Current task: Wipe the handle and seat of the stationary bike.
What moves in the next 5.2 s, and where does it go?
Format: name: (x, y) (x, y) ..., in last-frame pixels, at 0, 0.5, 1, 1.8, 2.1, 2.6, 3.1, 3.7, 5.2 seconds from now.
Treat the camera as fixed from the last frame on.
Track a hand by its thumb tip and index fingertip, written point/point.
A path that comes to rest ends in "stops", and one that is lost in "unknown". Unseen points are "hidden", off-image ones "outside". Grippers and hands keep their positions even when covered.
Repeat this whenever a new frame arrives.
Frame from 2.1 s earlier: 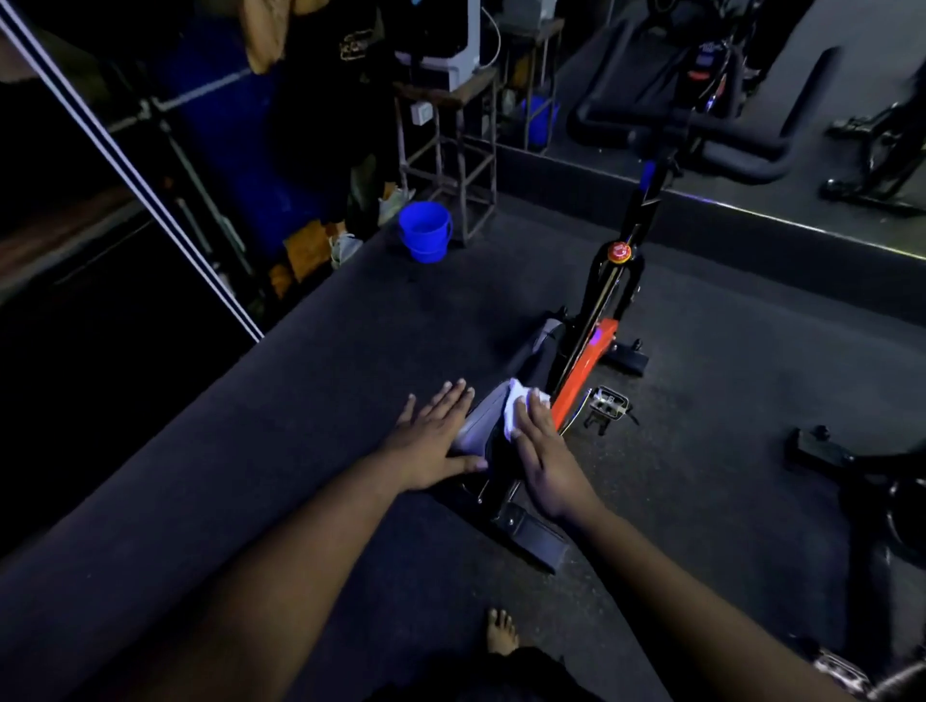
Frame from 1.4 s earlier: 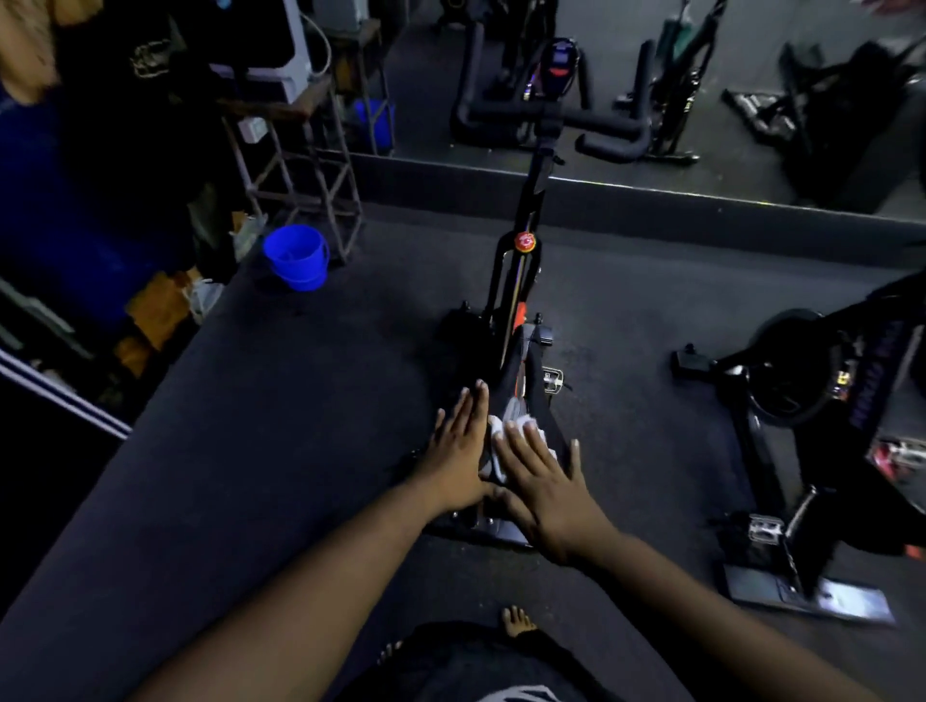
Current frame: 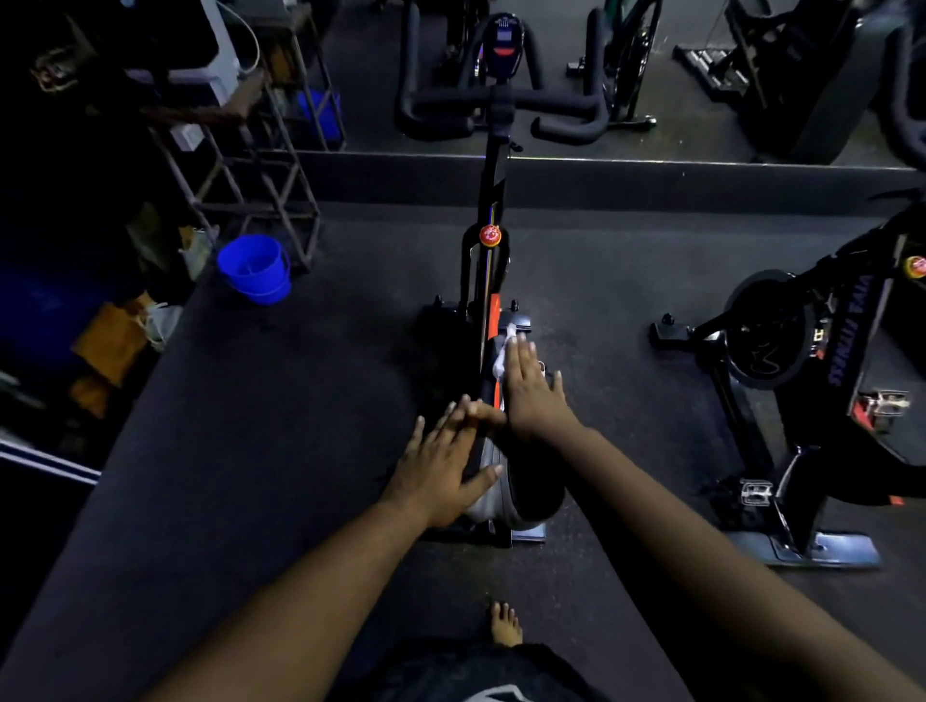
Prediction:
white cleaning wipe: (505, 356) (499, 349) (522, 437) (541, 484) (527, 444) (486, 405) (483, 373) (466, 480) (436, 374)
left hand: (497, 466)/(475, 401) (499, 468)/(471, 398) (497, 468)/(476, 399) (497, 466)/(471, 405) (459, 497)/(457, 435) (440, 508)/(431, 400) (438, 511)/(461, 399) (409, 494)/(460, 413) (402, 359)/(459, 338)
right hand: (465, 404)/(513, 340) (461, 403)/(488, 334) (497, 482)/(503, 430) (507, 517)/(543, 465) (481, 489)/(537, 420) (423, 464)/(474, 389) (424, 417)/(480, 357) (377, 491)/(471, 469) (412, 379)/(442, 367)

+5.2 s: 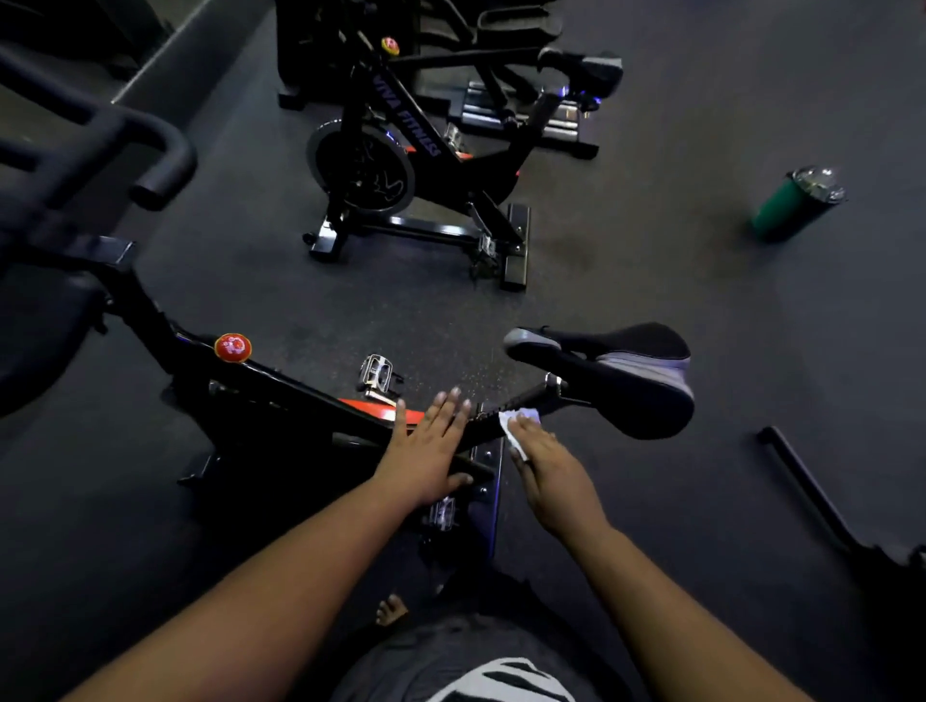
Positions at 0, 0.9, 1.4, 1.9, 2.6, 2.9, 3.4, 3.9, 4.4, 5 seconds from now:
white cleaning wipe: (518, 427) hidden hidden hidden (446, 416) (445, 417) (444, 418) (443, 419) (389, 412) (245, 428)
left hand: (472, 475)/(463, 397) (410, 476)/(395, 432) (421, 462)/(408, 418) (431, 455)/(416, 414) (400, 441)/(394, 404) (393, 445)/(387, 409) (393, 446)/(386, 411) (431, 418)/(432, 439) (381, 411)/(389, 411) (231, 439)/(220, 429)
right hand: (519, 457)/(509, 419) (441, 445)/(448, 432) (436, 428)/(448, 419) (435, 427)/(448, 420) (451, 434)/(446, 417) (438, 430)/(447, 426) (440, 432)/(446, 428) (447, 429)/(443, 415) (394, 414)/(393, 410) (246, 424)/(257, 418)

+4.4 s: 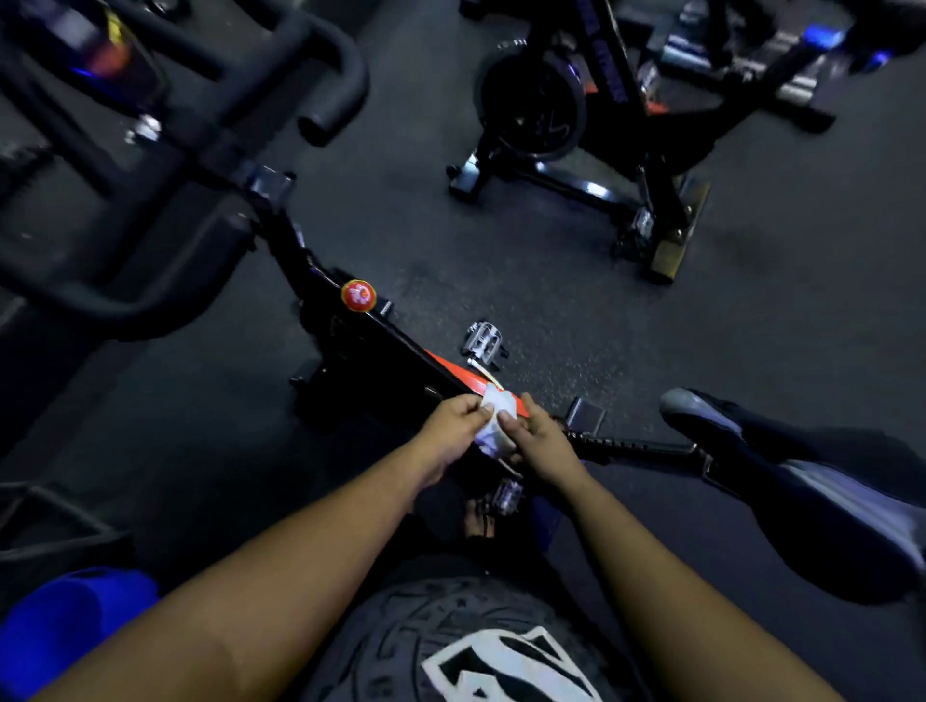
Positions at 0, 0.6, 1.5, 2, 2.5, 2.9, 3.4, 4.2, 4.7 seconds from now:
white cleaning wipe: (496, 418) (352, 403) (354, 279) (351, 293) (365, 298) (366, 294) (352, 294) (363, 310) (369, 343)
left hand: (488, 414)/(497, 419) (337, 411)/(329, 398) (333, 296)/(327, 263) (323, 311)/(326, 278) (321, 303)/(325, 279) (323, 316)/(321, 273) (325, 315)/(321, 270) (367, 326)/(344, 303) (367, 357)/(367, 342)
right hand: (501, 424)/(500, 417) (354, 401)/(365, 394) (353, 295)/(365, 275) (355, 314)/(350, 286) (359, 302)/(372, 287) (376, 336)/(343, 302) (355, 310)/(351, 278) (374, 299)/(371, 282) (379, 337)/(390, 315)

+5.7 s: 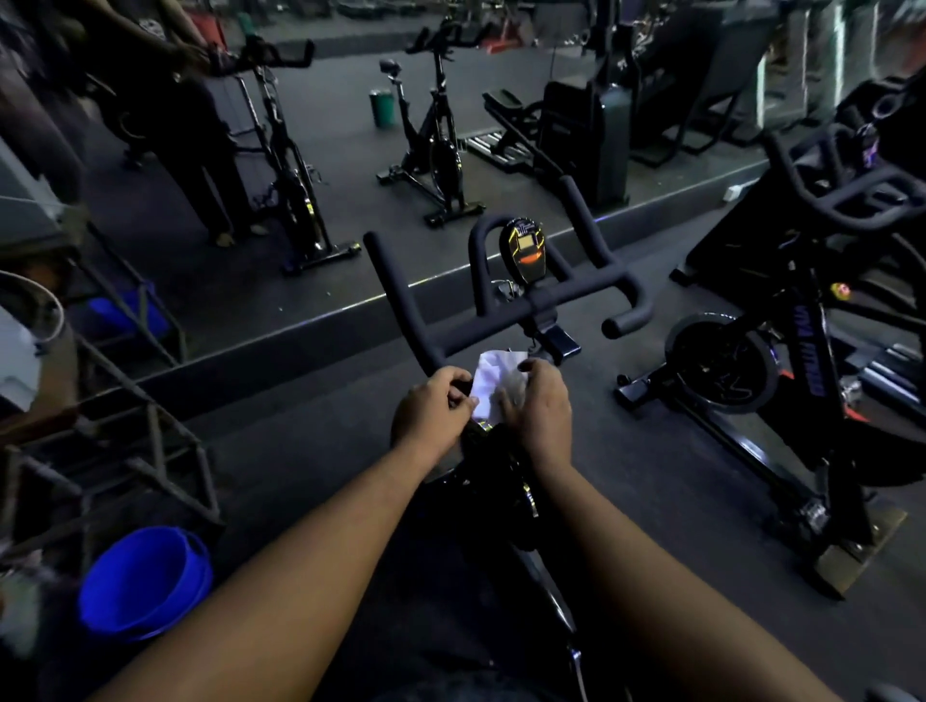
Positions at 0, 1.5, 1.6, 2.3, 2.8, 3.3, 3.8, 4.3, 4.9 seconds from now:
white cleaning wipe: (499, 384) hidden hidden hidden hidden hidden hidden hidden (431, 318)
left hand: (475, 401)/(468, 382) (481, 408)/(474, 347) (479, 405)/(474, 347) (453, 378)/(448, 326) (452, 376)/(450, 325) (441, 365)/(450, 324) (429, 356)/(445, 308) (409, 335)/(442, 294) (391, 310)/(420, 267)
right hand: (508, 393)/(521, 375) (483, 373)/(510, 371) (479, 367)/(504, 370) (451, 409)/(487, 381) (438, 398)/(482, 389) (432, 387)/(472, 385) (421, 379)/(463, 385) (441, 391)/(462, 372) (403, 324)/(435, 313)

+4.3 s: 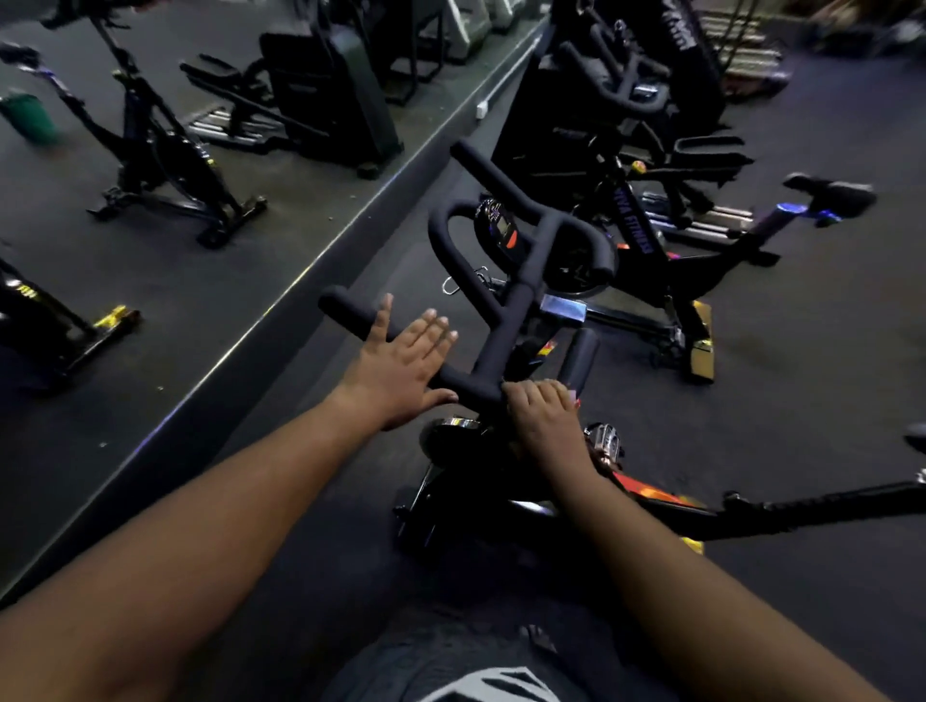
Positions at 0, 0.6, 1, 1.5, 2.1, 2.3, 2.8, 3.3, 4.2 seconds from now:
white cleaning wipe: hidden (464, 356) (455, 354) (445, 352) (438, 355) (436, 356) (431, 358) (471, 352) (485, 335)
left hand: (457, 390)/(454, 323) (415, 373)/(423, 305) (379, 362)/(387, 284) (373, 363)/(386, 280) (347, 366)/(374, 268) (344, 369)/(372, 267) (356, 370)/(373, 265) (406, 398)/(416, 315) (495, 390)/(461, 326)
right hand: (510, 425)/(512, 393) (439, 381)/(455, 348) (396, 387)/(430, 351) (463, 364)/(453, 334) (353, 365)/(396, 335) (335, 338)/(375, 284) (401, 366)/(440, 364) (482, 379)/(476, 346) (504, 361)/(490, 336)

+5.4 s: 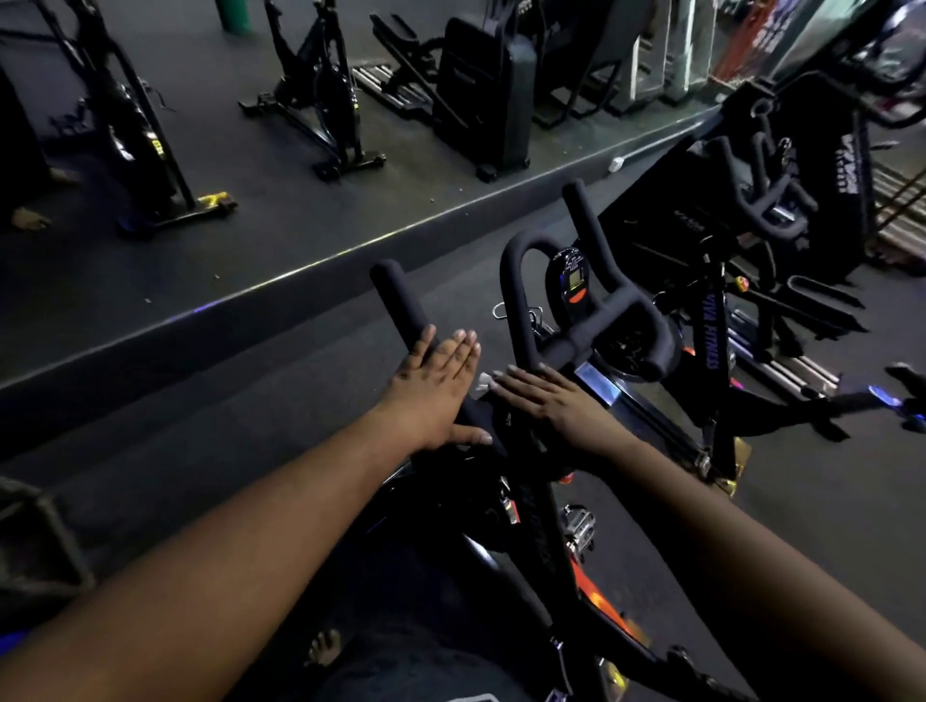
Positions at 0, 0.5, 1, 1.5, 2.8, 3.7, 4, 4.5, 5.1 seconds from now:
white cleaning wipe: (486, 384) (535, 347) (540, 301) (528, 358) (606, 273) (581, 258) (554, 283) hidden hidden
left hand: (492, 428)/(473, 333) (526, 422)/(496, 345) (527, 414)/(496, 340) (523, 401)/(498, 336) (549, 390)/(504, 314) (543, 387)/(511, 310) (544, 386)/(509, 309) (540, 385)/(503, 325) (579, 362)/(510, 294)
right hand: (520, 419)/(492, 384) (566, 378)/(540, 351) (579, 333)/(536, 298) (548, 406)/(521, 372) (619, 299)/(606, 258) (542, 322)/(585, 248) (532, 342)/(559, 269) (534, 333)/(516, 303) (500, 252)/(482, 244)

